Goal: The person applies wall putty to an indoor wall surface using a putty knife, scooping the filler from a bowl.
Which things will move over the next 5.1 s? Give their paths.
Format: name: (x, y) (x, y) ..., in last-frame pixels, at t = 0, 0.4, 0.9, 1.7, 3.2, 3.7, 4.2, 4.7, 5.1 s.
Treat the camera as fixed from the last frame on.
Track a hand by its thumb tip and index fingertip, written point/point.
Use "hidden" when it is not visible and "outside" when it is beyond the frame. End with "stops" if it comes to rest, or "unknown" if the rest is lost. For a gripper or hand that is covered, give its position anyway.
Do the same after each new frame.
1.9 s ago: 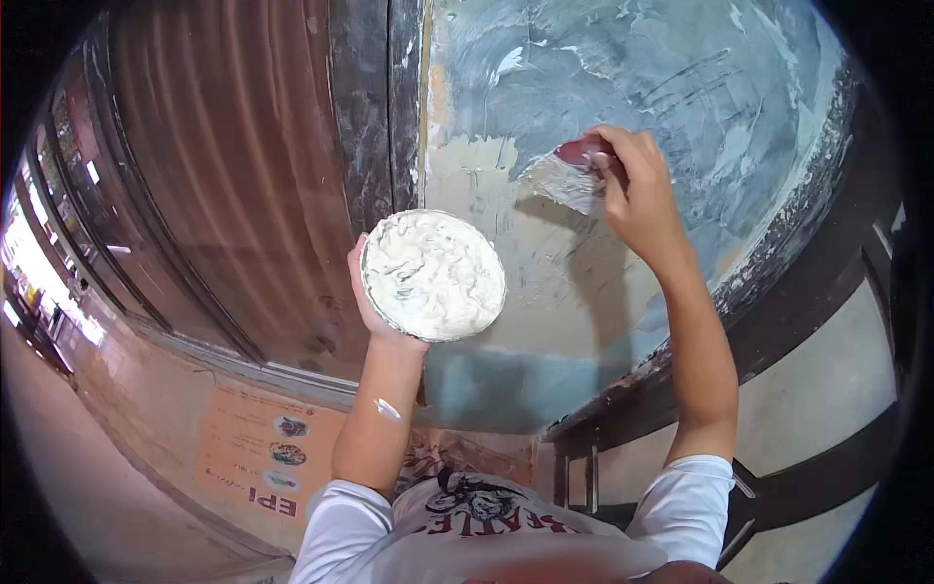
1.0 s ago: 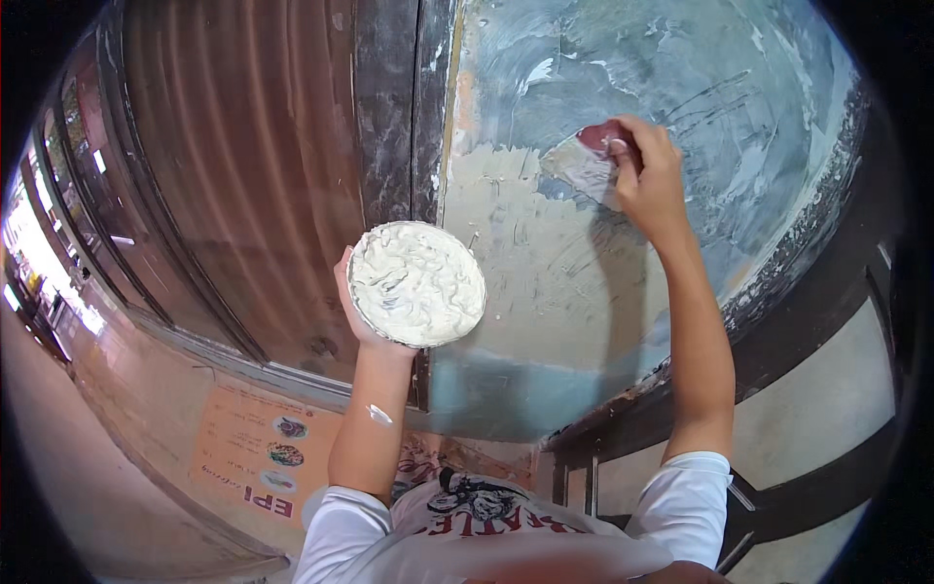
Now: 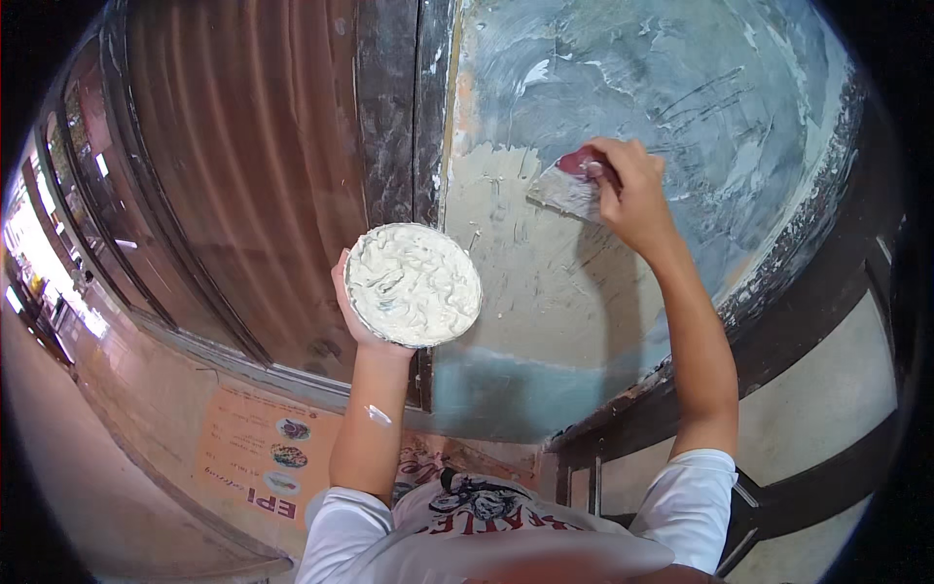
round bowl of putty: (413, 285) (424, 290) (438, 290) (444, 298) (421, 278) (399, 287) (381, 298) (382, 301) (382, 308)
red putty knife: (574, 185) (583, 199) (567, 280) (550, 287) (591, 166) (591, 172) (576, 185) (588, 157) (589, 168)
left hand: (336, 257)/(381, 227) (349, 254)/(402, 228) (362, 249)/(419, 221) (372, 255)/(427, 230) (349, 244)/(397, 217) (327, 258)/(370, 228) (308, 273)/(350, 241) (308, 274)/(350, 243) (308, 279)/(353, 248)
right hand: (598, 167)/(591, 145) (615, 217)/(601, 192) (592, 325)/(581, 308) (580, 319)/(565, 305) (626, 180)/(606, 140) (623, 155)/(608, 128) (605, 168)/(591, 143) (617, 143)/(607, 119) (621, 155)/(609, 129)

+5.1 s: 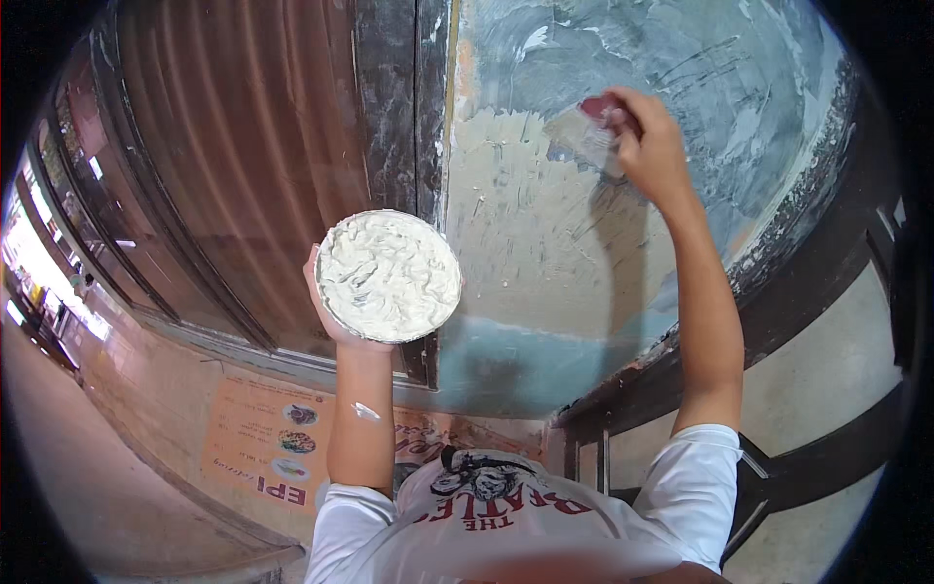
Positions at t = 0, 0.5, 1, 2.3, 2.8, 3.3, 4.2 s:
round bowl of putty: (388, 277) (399, 286) (444, 318) (558, 353) (580, 357) (570, 344) (487, 317)
red putty knife: (591, 133) (605, 128) (544, 292) (622, 334) (635, 334) (637, 307) (597, 145)
left hand: (312, 252)/(357, 217) (324, 260)/(372, 228) (371, 278)/(419, 258) (494, 312)/(552, 293) (519, 317)/(574, 301) (509, 306)/(562, 289) (429, 279)/(477, 263)
right hand: (622, 120)/(609, 95) (632, 116)/(626, 96) (556, 256)/(546, 247) (638, 362)/(633, 350) (651, 357)/(647, 347) (656, 326)/(657, 314) (613, 190)/(596, 164)

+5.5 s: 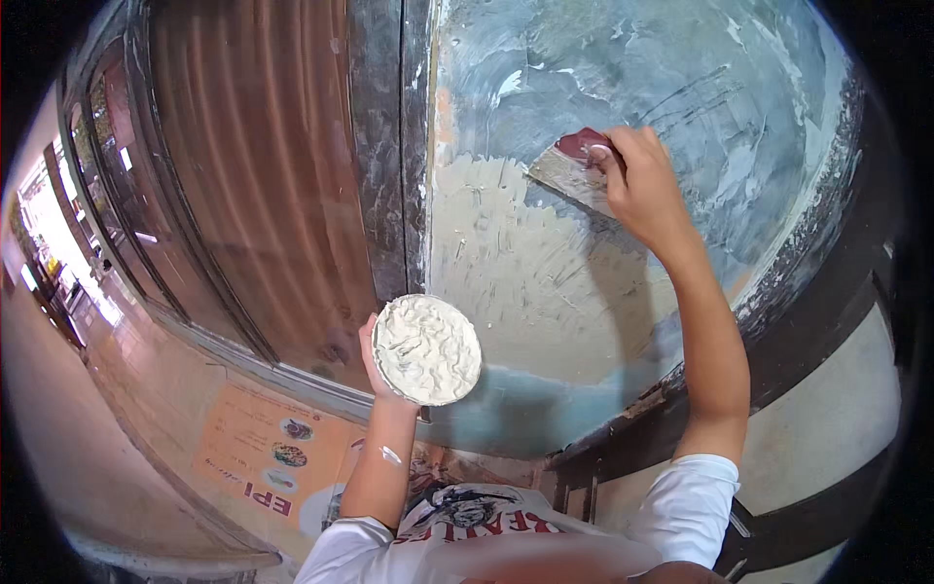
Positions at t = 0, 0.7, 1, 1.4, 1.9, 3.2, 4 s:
round bowl of putty: (426, 350) (424, 350) (419, 352) (416, 353) (416, 353) (420, 307) (430, 308)
red putty knife: (576, 169) (578, 151) (577, 145) (582, 146) (567, 166) (525, 285) (522, 281)
left hand: (371, 317)/(415, 299) (367, 316)/(411, 299) (362, 320)/(404, 302) (360, 322)/(400, 304) (360, 323)/(400, 306) (349, 266)/(398, 238) (364, 261)/(423, 239)
right hand: (601, 154)/(600, 146) (595, 132)/(590, 112) (597, 126)/(590, 104) (604, 123)/(598, 103) (591, 140)/(586, 121) (556, 326)/(538, 301) (555, 316)/(537, 292)

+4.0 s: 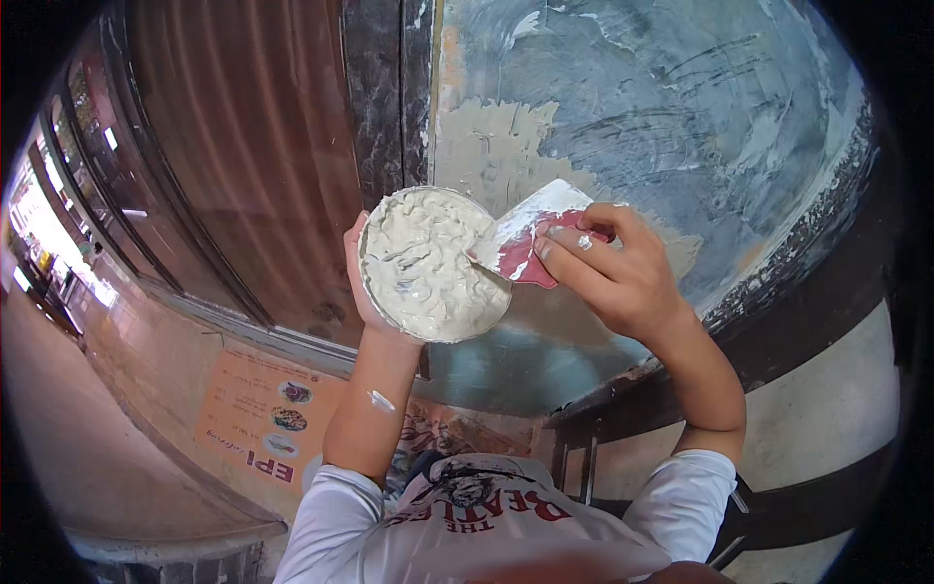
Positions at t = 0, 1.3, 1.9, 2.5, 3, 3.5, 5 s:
round bowl of putty: (433, 264) (436, 284) (434, 285) (434, 288) (436, 288) (431, 288) (408, 283)
red putty knife: (536, 235) (595, 162) (587, 147) (589, 148) (586, 140) (600, 127) (534, 241)
left hand: (359, 214)/(425, 188) (363, 241)/(419, 219) (365, 247)/(414, 225) (369, 249)/(414, 229) (363, 249)/(411, 228) (363, 251)/(410, 229) (325, 246)/(375, 213)
right hand: (570, 275)/(553, 248) (623, 157)/(618, 129) (615, 136)/(608, 114) (619, 127)/(612, 104) (611, 125)/(605, 105) (625, 114)/(620, 94) (592, 256)/(569, 239)

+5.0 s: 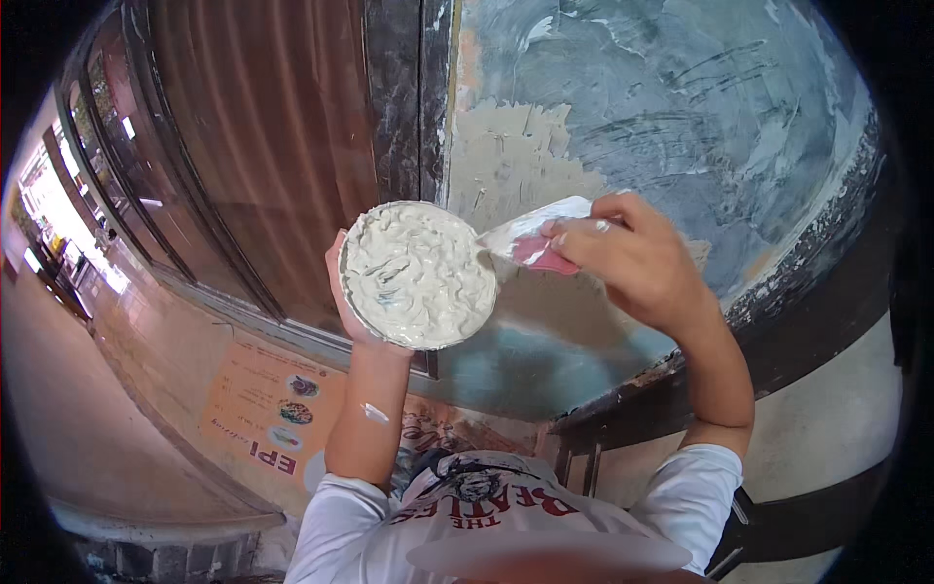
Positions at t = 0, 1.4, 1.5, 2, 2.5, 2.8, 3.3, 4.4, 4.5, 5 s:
round bowl of putty: (417, 274) (440, 271) (437, 268) (417, 266) (412, 264) stops
red putty knife: (541, 237) (560, 225) (595, 187) (629, 151) (624, 151) (636, 132) (614, 155) (621, 154) (617, 147) (634, 130)
left hand: (339, 235)/(388, 205) (365, 222)/(418, 201) (362, 222)/(415, 200) (344, 227)/(393, 200) (336, 229)/(386, 200) (332, 229)/(384, 200) (331, 234)/(372, 206) stops
right hand: (598, 254)/(574, 235) (609, 245)/(588, 220) (632, 203)/(620, 171) (656, 141)/(658, 117) (654, 138)/(651, 111) (659, 122)/(657, 95) (640, 137)/(634, 111) (649, 141)/(643, 113) (644, 134)/(638, 109) (656, 119)/(653, 94)

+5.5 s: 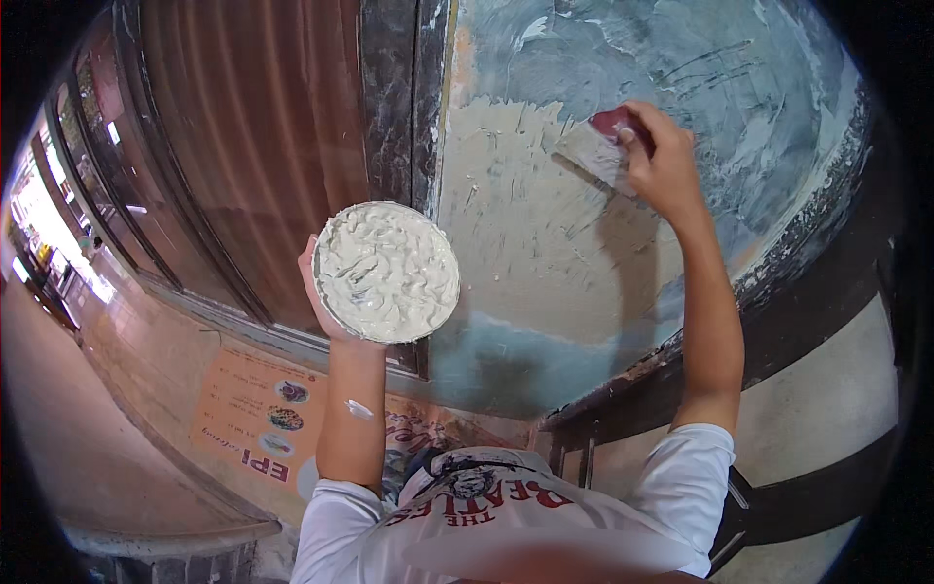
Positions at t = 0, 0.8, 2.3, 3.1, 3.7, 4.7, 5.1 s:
round bowl of putty: (387, 273) (387, 274) (387, 274) (385, 272) (399, 270) (388, 236) (394, 249)
red putty knife: (603, 149) (604, 155) (620, 156) (624, 142) (585, 188) (422, 245) (432, 240)
left hand: (308, 242)/(354, 209) (308, 244)/(353, 212) (308, 243)/(357, 213) (308, 243)/(354, 211) (320, 232)/(370, 206) (315, 178)/(378, 156) (322, 192)/(380, 170)
right hand: (629, 130)/(626, 104) (629, 135)/(630, 114) (650, 138)/(650, 121) (653, 125)/(656, 106) (613, 162)/(613, 140) (467, 206)/(407, 201) (466, 210)/(418, 192)

